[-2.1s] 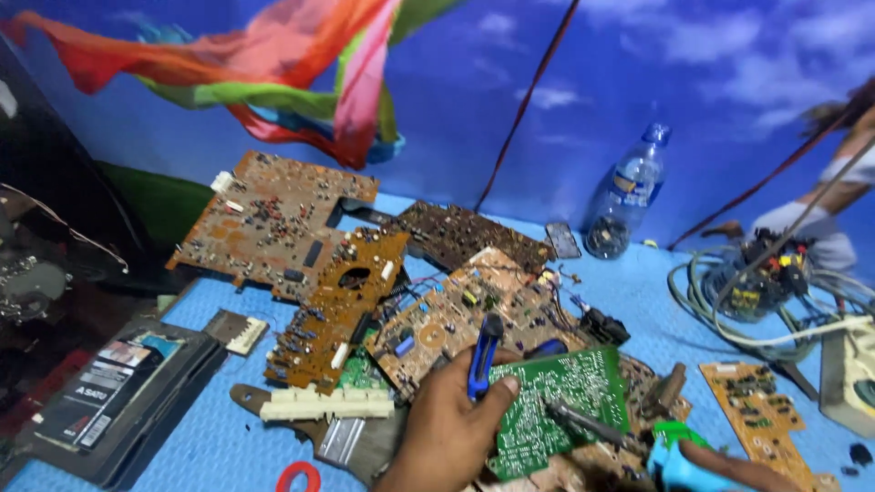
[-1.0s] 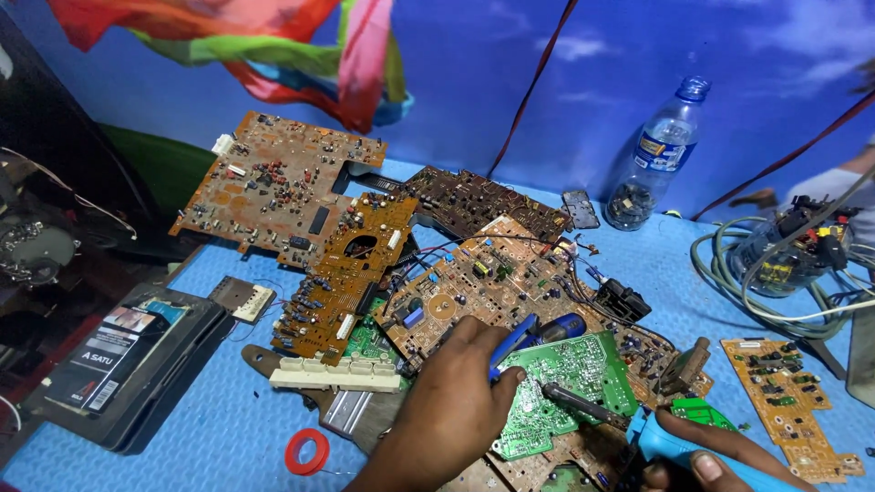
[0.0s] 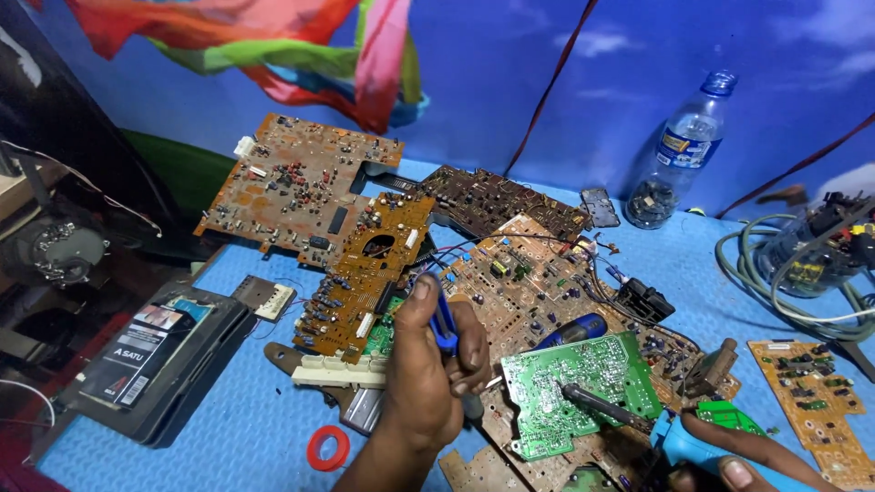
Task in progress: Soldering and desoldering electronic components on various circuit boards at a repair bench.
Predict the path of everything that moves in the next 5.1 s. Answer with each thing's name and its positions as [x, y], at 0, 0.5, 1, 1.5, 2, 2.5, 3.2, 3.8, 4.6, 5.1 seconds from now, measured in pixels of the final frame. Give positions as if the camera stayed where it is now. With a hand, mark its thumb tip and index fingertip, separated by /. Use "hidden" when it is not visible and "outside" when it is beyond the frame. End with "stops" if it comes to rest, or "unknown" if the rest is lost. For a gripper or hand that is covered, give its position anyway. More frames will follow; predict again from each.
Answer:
green and tan circuit board: [577, 394] [577, 394] [577, 394] [577, 394] [577, 394] [577, 394] [577, 399] [543, 378] [550, 377] [555, 377]
blue and grey desoldering pump: [447, 339] [449, 321] [472, 327] [492, 334] [506, 337] [559, 332] [522, 338] [479, 340] [485, 336] [489, 333]
light blue soldering iron: [673, 436] [670, 442] [666, 440] [664, 440] [662, 438] [666, 438] [857, 401] outside outside outside
left hand: [422, 285]/[467, 354] [478, 318]/[464, 283] [494, 317]/[490, 298] [523, 332]/[518, 305] [539, 341]/[530, 307] [594, 347]/[601, 329] [550, 383]/[515, 323] [519, 383]/[488, 333] unknown
right hand: [721, 464]/[691, 425] [731, 472]/[693, 428] [713, 460]/[683, 420] [709, 457]/[679, 417] [705, 455]/[675, 416] [714, 462]/[679, 424] outside outside outside outside

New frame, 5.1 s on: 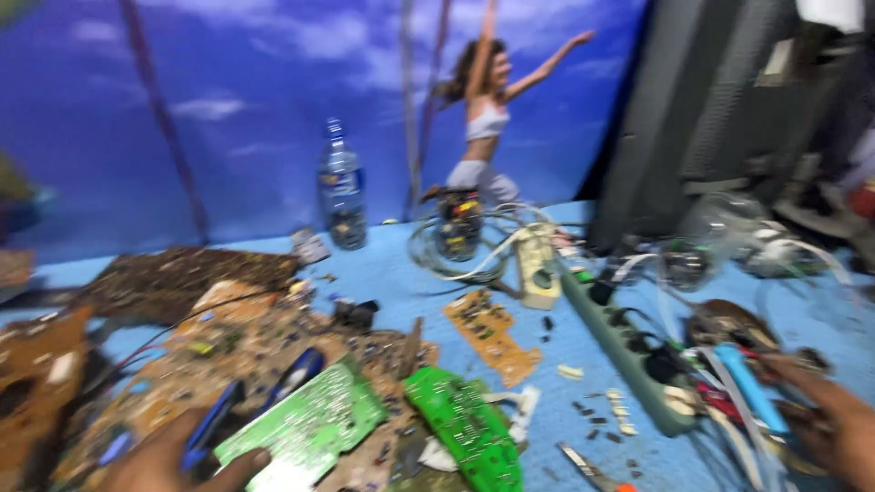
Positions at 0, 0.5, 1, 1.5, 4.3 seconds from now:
green and tan circuit board: [304, 428] [334, 445] [345, 481] [380, 479] [387, 491]
blue and grey desoldering pump: [211, 428] [256, 428] [197, 437] [254, 424] [243, 482]
left hand: [274, 444]/[238, 411] [293, 445]/[294, 423] [222, 436]/[228, 409] [260, 423]/[273, 384] [316, 442]/[368, 406]

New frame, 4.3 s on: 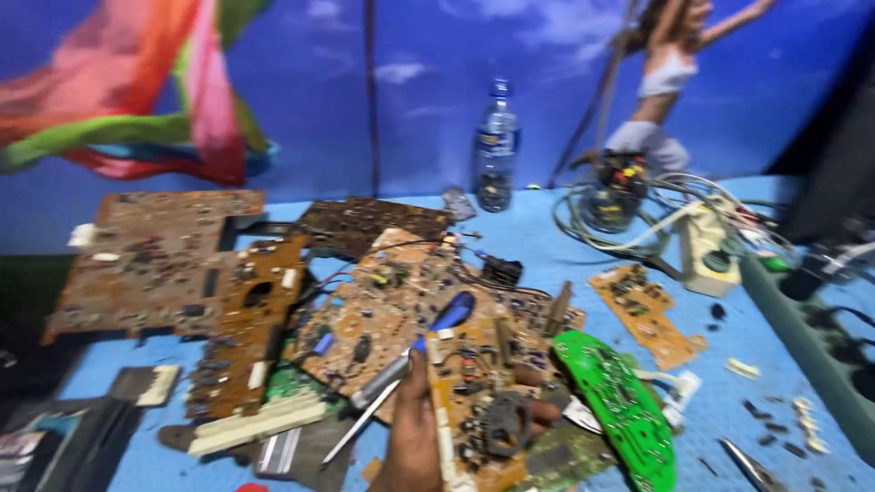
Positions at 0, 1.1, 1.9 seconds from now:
left hand: [417, 350]/[462, 332] [464, 438]/[448, 352] [428, 341]/[442, 362]
right hand: [814, 451]/[805, 407] [536, 439]/[509, 418] [542, 442]/[535, 407]

